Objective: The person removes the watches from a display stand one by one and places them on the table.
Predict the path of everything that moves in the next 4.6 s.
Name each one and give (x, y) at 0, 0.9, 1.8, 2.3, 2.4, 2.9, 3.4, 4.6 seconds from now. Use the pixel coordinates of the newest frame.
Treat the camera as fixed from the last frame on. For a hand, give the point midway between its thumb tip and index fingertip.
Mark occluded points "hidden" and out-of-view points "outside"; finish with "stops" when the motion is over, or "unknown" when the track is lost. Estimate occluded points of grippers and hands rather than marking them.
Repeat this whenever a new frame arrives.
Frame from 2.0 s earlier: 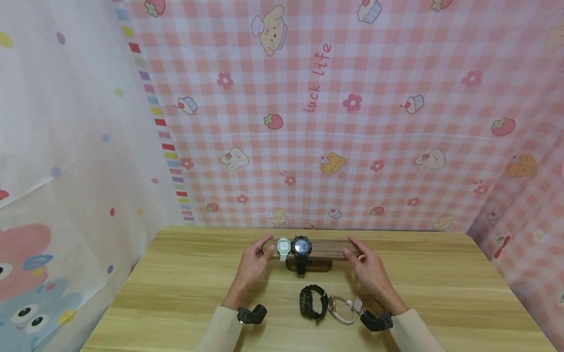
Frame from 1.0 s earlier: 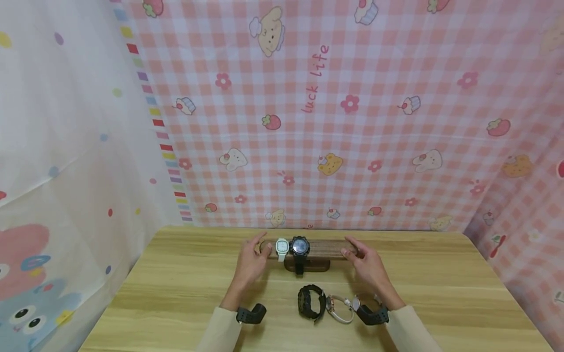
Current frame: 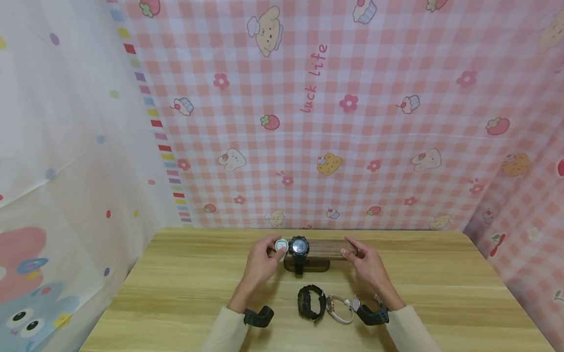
pale mint digital watch: (281, 246) (278, 247) (267, 246) (258, 250) (257, 250) (259, 263) (272, 278) (284, 298)
left hand: (283, 240) (280, 240) (269, 240) (261, 242) (261, 244) (264, 257) (276, 271) (291, 294)

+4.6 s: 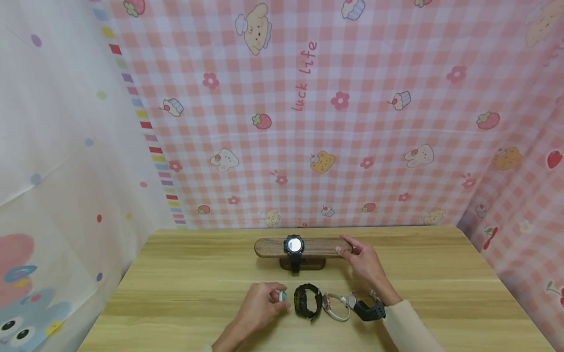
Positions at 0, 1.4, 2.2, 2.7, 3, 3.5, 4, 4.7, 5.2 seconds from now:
black round-faced watch: (294, 246) (294, 246) (294, 246) (294, 246) (294, 246) (289, 246) (284, 246) (275, 245) (269, 246)
left hand: (287, 293) (287, 290) (282, 244) (292, 242) (294, 242) (290, 242) (286, 242) (277, 241) (269, 241)

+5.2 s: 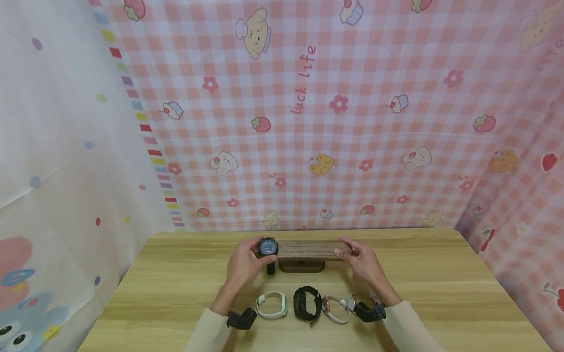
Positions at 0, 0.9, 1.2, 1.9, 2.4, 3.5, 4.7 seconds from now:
black round-faced watch: (268, 248) (259, 249) (257, 250) (252, 252) (242, 264) (240, 293) (242, 299)
left hand: (269, 243) (261, 244) (259, 245) (257, 246) (247, 258) (247, 287) (250, 294)

